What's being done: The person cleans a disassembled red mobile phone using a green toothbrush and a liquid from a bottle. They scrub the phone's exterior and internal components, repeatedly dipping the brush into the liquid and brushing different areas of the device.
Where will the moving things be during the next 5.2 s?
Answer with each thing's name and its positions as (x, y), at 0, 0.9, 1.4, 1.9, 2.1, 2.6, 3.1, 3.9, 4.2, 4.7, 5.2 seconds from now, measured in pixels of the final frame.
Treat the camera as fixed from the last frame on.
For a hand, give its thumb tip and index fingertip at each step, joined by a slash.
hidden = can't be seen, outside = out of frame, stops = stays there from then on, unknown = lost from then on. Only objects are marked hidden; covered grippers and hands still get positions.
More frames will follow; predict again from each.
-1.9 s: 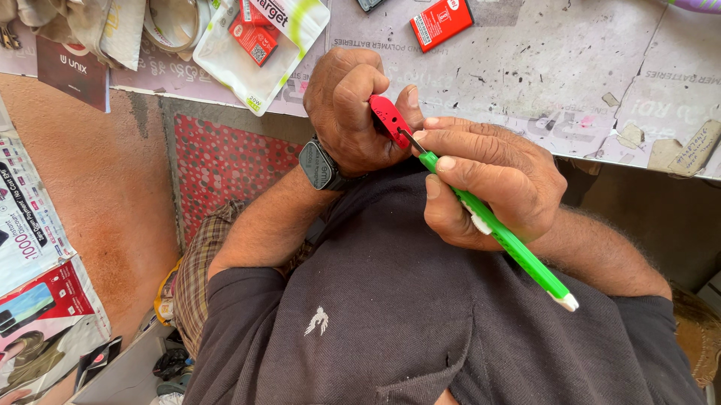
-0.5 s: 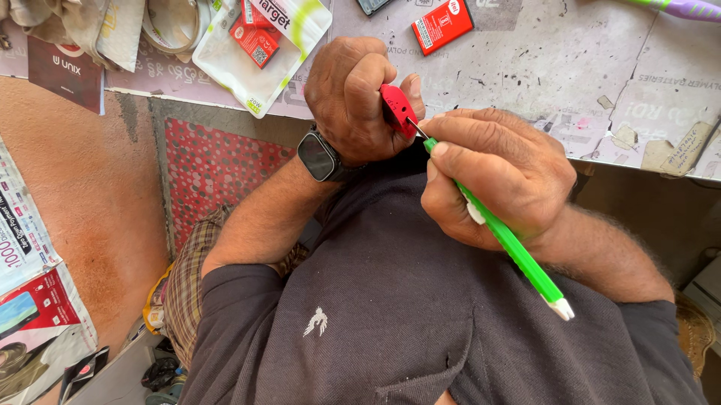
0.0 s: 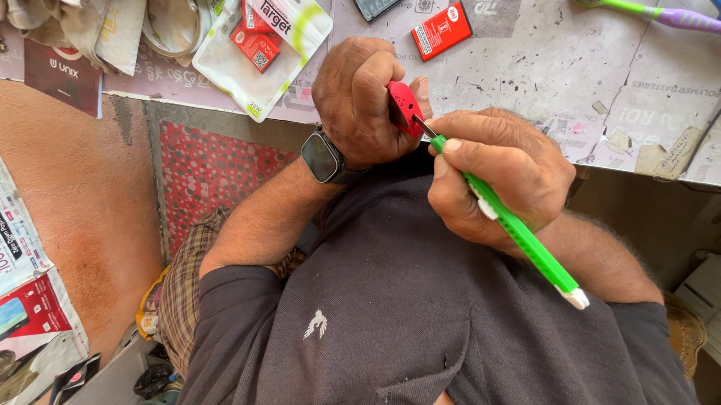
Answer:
red mobile phone: (406, 109) (411, 98) (409, 91) (415, 96) (413, 91) (413, 86) (421, 89) (428, 87) (426, 89) stops
green utility knife: (504, 217) (509, 207) (492, 202) (510, 205) (509, 204) (490, 209) (509, 211) (516, 209) (517, 205) (501, 205) (508, 197)
left hand: (427, 76)/(395, 67) (427, 65)/(403, 53) (430, 64)/(400, 51) (425, 62)/(405, 47) (426, 61)/(404, 43) (434, 53)/(404, 39) (439, 59)/(414, 39) (444, 56)/(420, 37) (443, 59)/(419, 41) (441, 60)/(416, 43) (436, 60)/(415, 44)
right hand: (443, 145)/(456, 144) (443, 134)/(457, 130) (442, 125)/(461, 130) (444, 132)/(455, 131) (443, 129)/(456, 128) (441, 126)/(458, 132) (448, 128)/(463, 130) (454, 126)/(472, 129) (452, 127)/(470, 129) (447, 126)/(466, 130) (445, 125)/(464, 127)

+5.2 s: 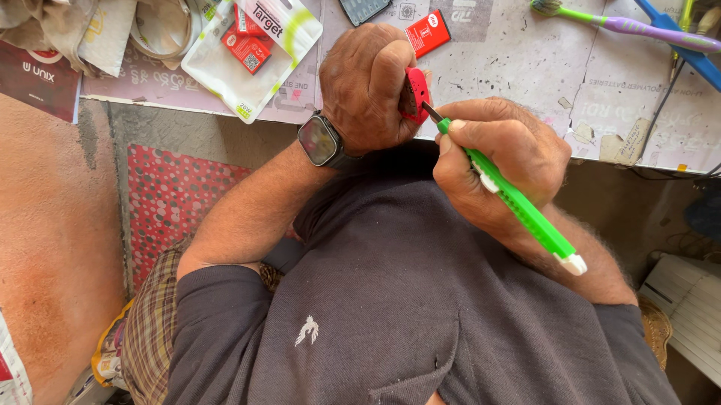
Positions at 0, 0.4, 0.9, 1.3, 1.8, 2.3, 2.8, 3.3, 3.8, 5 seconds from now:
red mobile phone: (416, 96) (419, 95) (418, 96) (421, 94) (422, 99) (428, 97) (457, 86) (530, 68) (520, 74) (494, 45)
green utility knife: (506, 191) (500, 197) (506, 194) (495, 202) (513, 199) (507, 208) (600, 215) outside (711, 139) (517, 38)
left hand: (427, 70)/(410, 54) (432, 69)/(411, 53) (425, 69)/(408, 53) (432, 67)/(410, 51) (427, 80)/(412, 57) (438, 73)/(419, 55) (453, 71)/(463, 39) (540, 118)/(552, 43) (523, 189)/(526, 106) (360, 169)/(356, 166)
right hand: (443, 128)/(463, 127) (444, 127)/(464, 128) (441, 129)/(462, 129) (444, 130)/(464, 131) (446, 134)/(465, 132) (453, 132)/(473, 137) (513, 141)/(539, 139) (672, 132)/(693, 112) (657, 126)/(665, 77) (535, 70)/(521, 28)

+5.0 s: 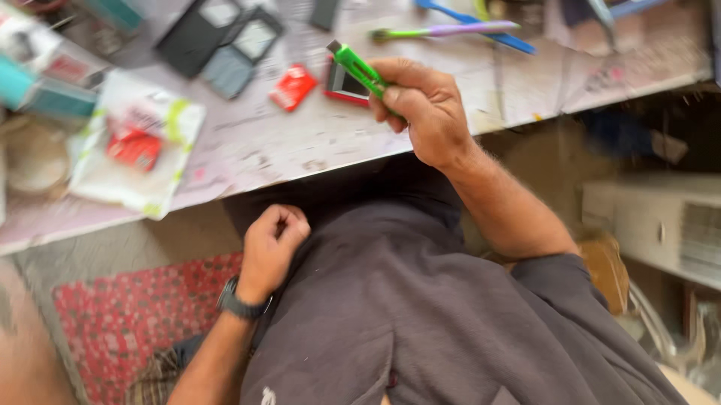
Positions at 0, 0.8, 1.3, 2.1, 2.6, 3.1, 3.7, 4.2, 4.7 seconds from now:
red mobile phone: (356, 85) (389, 93) (399, 84) (386, 74) (389, 77) (392, 81) (408, 106) (388, 110) (388, 110)
green utility knife: (367, 77) (435, 74) (479, 72) stops
green and purple toothbrush: (442, 32) (442, 32) (461, 59) (489, 100) (473, 100) (467, 112) outside outside outside
left hand: (297, 219)/(294, 218) (373, 112)/(391, 84) (395, 104)/(401, 59) (385, 90)/(394, 32) (390, 91)/(398, 40) (388, 90)/(400, 41) (410, 130)/(423, 76) outside outside

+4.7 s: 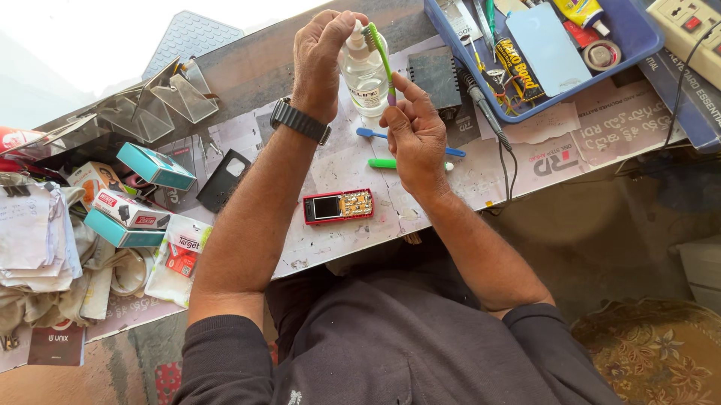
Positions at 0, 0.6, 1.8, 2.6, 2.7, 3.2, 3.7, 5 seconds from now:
red mobile phone: (338, 206) (338, 206) (338, 206) (311, 182) (302, 185) (316, 185) (323, 189) (307, 176)
green and purple toothbrush: (391, 94) (389, 98) (415, 132) (404, 210) (394, 208) (376, 200) (369, 203) (351, 221)
left hand: (343, 22)/(362, 29) (350, 26)/(363, 33) (351, 163)/(334, 138) (304, 195)/(307, 170) (294, 185)/(304, 160) (324, 192)/(302, 163) (330, 194)/(306, 166) (310, 181)/(300, 169)
right hand: (387, 111)/(395, 78) (385, 113)/(391, 80) (412, 149)/(419, 123) (397, 223)/(395, 202) (386, 222)/(383, 201) (372, 215)/(363, 197) (367, 214)/(354, 199) (351, 227)/(337, 215)

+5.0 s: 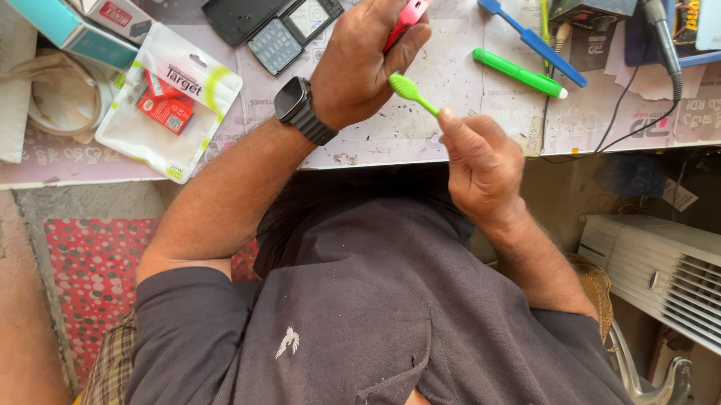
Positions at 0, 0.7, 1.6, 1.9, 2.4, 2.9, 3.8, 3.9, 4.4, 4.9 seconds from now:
red mobile phone: (407, 20) (433, 47) (435, 48) (430, 50) (439, 48) (436, 47) (438, 46) (442, 45) (447, 82) (414, 82)
green and purple toothbrush: (445, 118) (492, 94) (488, 100) (492, 97) (487, 104) (531, 88) (500, 93) (484, 106) (640, 34) outside
left hand: (426, 33)/(422, 5) (438, 57)/outside (438, 61)/(452, 3) (439, 61)/(454, 1) (441, 60)/(456, 1) (437, 58)/outside (438, 60)/outside (438, 62)/(457, 1) (451, 119)/(469, 54) outside
right hand: (449, 128)/(450, 106) (488, 112)/(498, 88) (483, 115)/(493, 92) (485, 116)/(491, 91) (490, 116)/(495, 91) (519, 104)/(531, 79) (493, 114)/(498, 88) (490, 118)/(495, 96) (620, 50)/(667, 14) outside

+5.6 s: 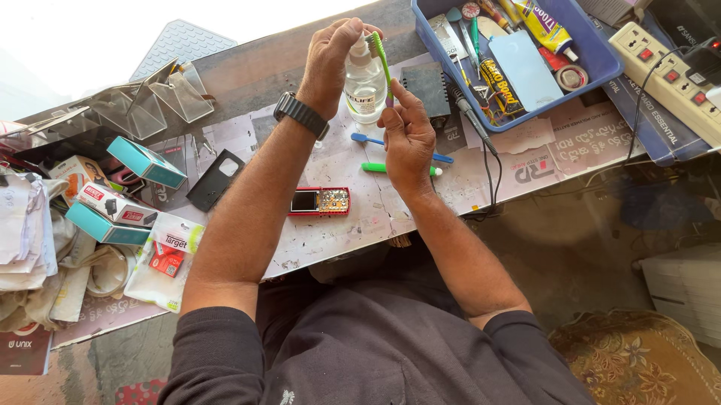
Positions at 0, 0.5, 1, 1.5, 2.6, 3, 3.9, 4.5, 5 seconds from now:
red mobile phone: (315, 201) (315, 201) (315, 201) (315, 201) (315, 201) (315, 201) (315, 201) (332, 210) (305, 195)
green and purple toothbrush: (390, 97) (389, 99) (389, 100) (388, 101) (387, 101) (386, 103) (411, 142) (401, 217) (391, 224)
left hand: (355, 24)/(377, 39) (356, 28)/(374, 39) (353, 37)/(372, 47) (349, 34)/(364, 40) (351, 36)/(369, 46) (350, 36)/(372, 46) (352, 182)/(348, 164) (330, 224)/(331, 199) (309, 191)/(315, 172)
right hand: (384, 111)/(394, 83) (383, 113)/(393, 84) (383, 113)/(393, 86) (383, 115)/(395, 85) (381, 115)/(392, 86) (380, 115)/(392, 86) (411, 155)/(417, 133) (405, 230)/(404, 203) (396, 235)/(392, 210)

